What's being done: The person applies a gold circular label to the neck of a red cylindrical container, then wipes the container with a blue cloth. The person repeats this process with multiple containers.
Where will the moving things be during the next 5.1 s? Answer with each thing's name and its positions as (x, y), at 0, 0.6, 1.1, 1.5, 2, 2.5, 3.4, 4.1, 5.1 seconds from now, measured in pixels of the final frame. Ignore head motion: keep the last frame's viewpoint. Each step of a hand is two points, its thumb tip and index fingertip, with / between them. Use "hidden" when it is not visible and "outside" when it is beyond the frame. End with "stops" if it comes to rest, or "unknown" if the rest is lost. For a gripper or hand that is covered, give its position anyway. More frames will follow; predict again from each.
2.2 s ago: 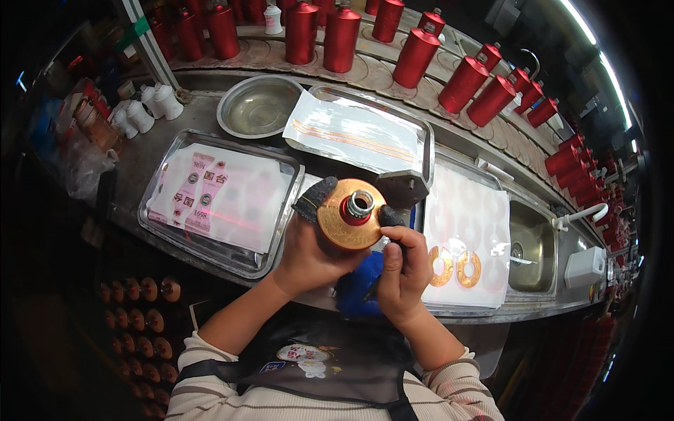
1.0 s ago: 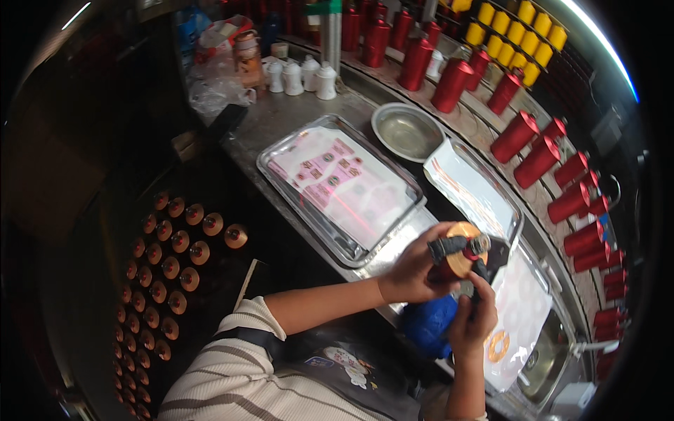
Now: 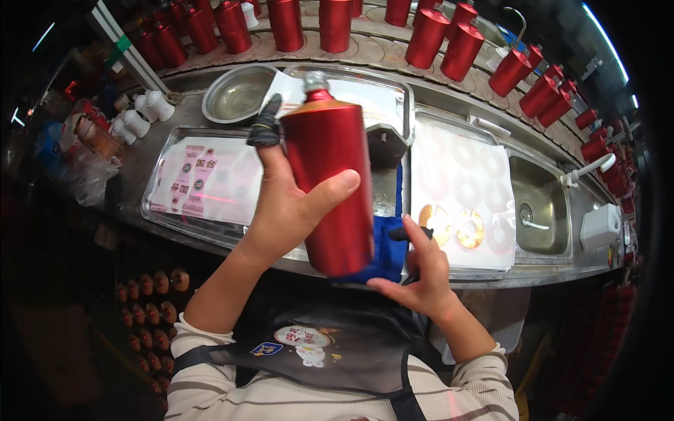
red cylindrical bottle with gold top: (331, 184) (372, 212) (378, 213) (374, 212) stops
pink decal label with gold lettering: (199, 183) (199, 183) (199, 183) (199, 183) (219, 179) (212, 179) (364, 240) (371, 214) (374, 214)
dark blue squeegee card: hidden hidden hidden hidden hidden (433, 257) hidden hidden (412, 229)
left hand: (355, 174)/(308, 121) (394, 207)/(349, 175) (402, 230)/(346, 168) (203, 170)/(197, 160) (237, 169)/(228, 150) (235, 156)/(227, 148) (364, 209)/(372, 157) (371, 264)/(381, 211) (365, 277)/(352, 199)
right hand: (381, 272)/(396, 223) (378, 280)/(397, 225) (390, 287)/(411, 229) (410, 266)/(434, 218) (414, 263)/(434, 218) (406, 261)/(425, 216) (399, 281)/(405, 219) (387, 238)/(393, 186) (381, 240)/(393, 178)

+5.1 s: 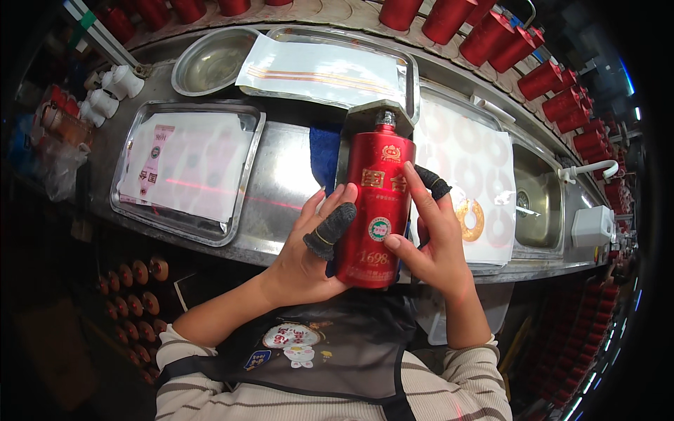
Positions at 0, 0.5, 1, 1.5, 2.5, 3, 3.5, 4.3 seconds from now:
dark blue squeegee card: (422, 232) hidden hidden hidden (426, 242) (425, 243) (428, 245) (422, 248)
left hand: (363, 275)/(356, 193) (369, 273)/(381, 212) (368, 275)/(379, 215) (366, 267)/(373, 202) (361, 251)/(356, 175) (362, 257)/(366, 188) (362, 265)/(365, 187) (362, 270)/(366, 186)
right hand: (386, 240)/(404, 169) (378, 236)/(390, 170) (378, 240)/(389, 175) (381, 233)/(395, 165) (391, 248)/(403, 181) (388, 254)/(406, 177) (391, 260)/(406, 182) (389, 270)/(404, 185)

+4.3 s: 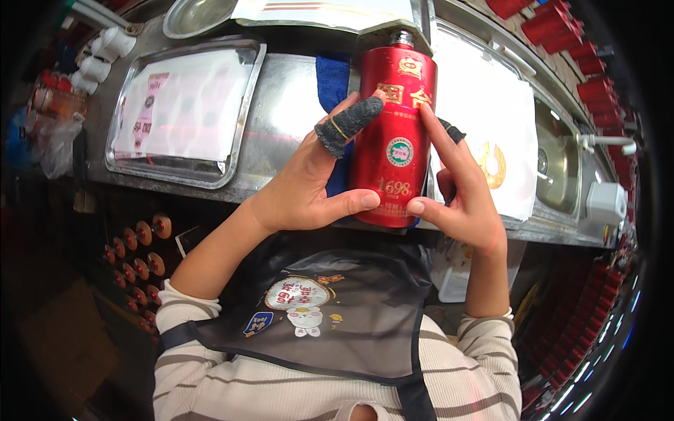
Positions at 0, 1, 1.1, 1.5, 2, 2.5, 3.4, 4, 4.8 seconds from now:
red cylindrical bottle with gold top: (393, 134) (395, 133) (393, 135) (395, 135) (396, 134) (395, 133) (399, 133) (412, 133) (392, 130)
pink decal label with gold lettering: (399, 137) (403, 137) (402, 139) (401, 141) (400, 141) (398, 141) (405, 138) (422, 133) (400, 136)
dark blue squeegee card: (445, 185) (447, 171) (447, 174) (451, 165) hidden hidden hidden hidden (443, 83)
right hand: (407, 209)/(422, 114) (408, 180)/(418, 95) (407, 185)/(419, 98) (409, 167)/(421, 88) (403, 166)/(418, 83) (400, 165)/(411, 85) (415, 153)/(424, 82) (524, 127)/(499, 118) (429, 85)/(433, 52)

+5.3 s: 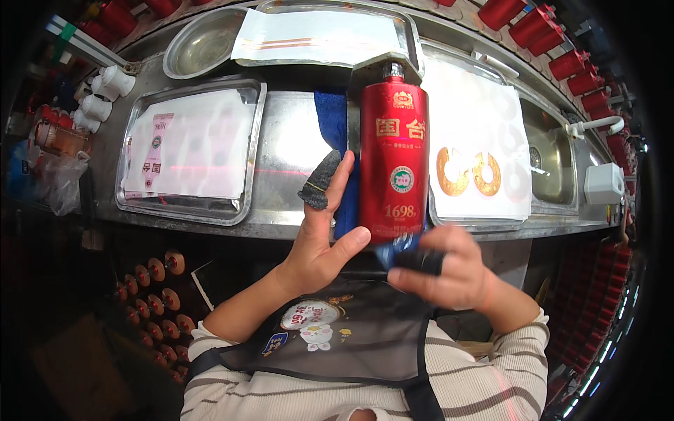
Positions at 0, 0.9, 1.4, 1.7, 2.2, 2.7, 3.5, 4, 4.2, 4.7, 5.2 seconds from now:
red cylindrical bottle with gold top: (394, 160) (385, 178) (384, 165) (400, 161) (393, 154) (391, 165) (393, 161) (391, 162) (399, 166) (390, 168) (390, 168)
pink decal label with gold lettering: (401, 165) (392, 184) (390, 171) (409, 165) (406, 164) (401, 173) (403, 168) (402, 169) (406, 174) (397, 175) (397, 175)
dark blue squeegee card: (409, 256) (456, 202) (437, 147) (468, 126) (456, 125) (429, 145) (448, 109) (438, 123) (437, 192) (427, 210) (361, 211)
left hand: (367, 233)/(341, 155) (385, 232)/(358, 171) (409, 211)/(385, 167) (388, 149)/(368, 151) (424, 130)/(404, 124) (392, 171)/(383, 161) (392, 161)/(381, 157) (381, 167)/(367, 164) (383, 194)/(370, 193) (380, 260)/(379, 219) (337, 251)/(335, 213)
right hand: (409, 272)/(393, 275) (457, 188)/(469, 179) (432, 125)/(447, 118) (471, 113)/(478, 106) (460, 111)/(459, 106) (430, 137)/(435, 124) (450, 99)/(455, 84) (421, 133)/(414, 122) (412, 200)/(402, 201) (417, 214)/(419, 191) (374, 229)/(346, 228)

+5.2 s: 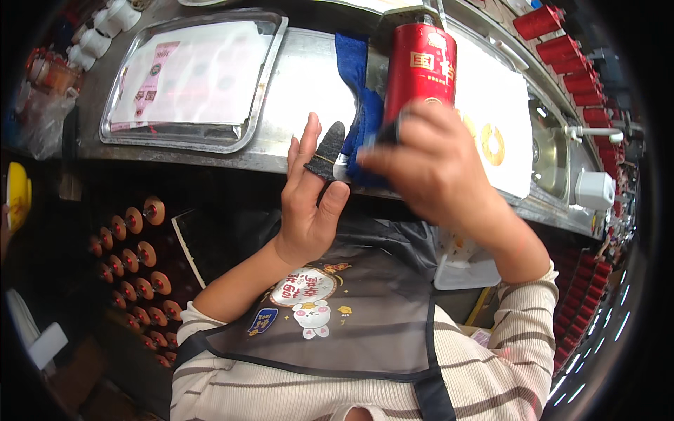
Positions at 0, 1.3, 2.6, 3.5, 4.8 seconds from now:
red cylindrical bottle with gold top: (420, 84) (422, 96) (420, 95) (413, 93) (422, 104)
pink decal label with gold lettering: (430, 80) (432, 95) (432, 94) (422, 93) (437, 103)
dark blue squeegee card: (383, 139) (463, 168) (451, 148) (461, 161) (480, 200)
left hand: (349, 185)/(349, 145) (414, 193)/(411, 149) (390, 184)/(387, 149) (399, 164)/(388, 113) outside
right hand: (393, 166)/(365, 153) (476, 137)/(473, 134) (443, 164)/(439, 162) (470, 149)/(469, 136) (475, 155)/(472, 149)

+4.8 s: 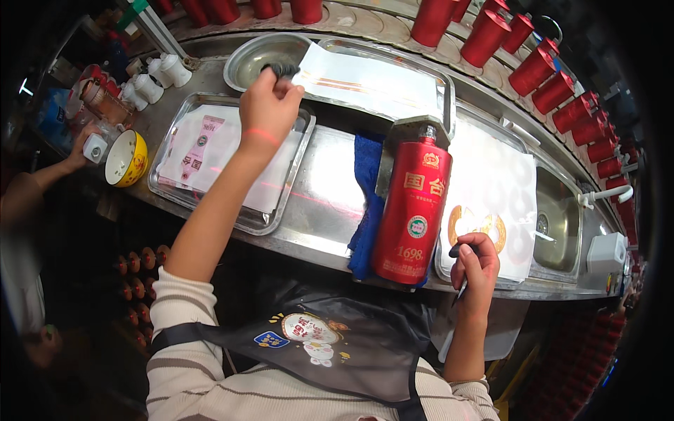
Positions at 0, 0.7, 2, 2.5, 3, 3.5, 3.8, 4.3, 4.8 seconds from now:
dark blue squeegee card: (461, 286) (467, 278) hidden hidden (478, 255) (484, 247) (487, 317) hidden hidden
thin gold decal strip: (363, 93) (363, 93) hidden hidden hidden (520, 179) (491, 281) (461, 291) (439, 297)
left hand: (301, 85)/(287, 88) (307, 84)/(290, 67) (316, 59)/(321, 59) (322, 56)/(323, 55) (345, 50)/(345, 40) (522, 150)/(529, 93) (437, 245)/(441, 190) (455, 278)/(445, 259) (454, 282)/(450, 261)
right hand: (461, 248)/(461, 241) (468, 242)/(466, 236) (472, 221)/(469, 217) (478, 227)/(474, 223) (480, 212)/(480, 205) (488, 195)/(498, 165) (481, 274)/(471, 271) (447, 297)/(445, 289) (451, 290)/(456, 287)

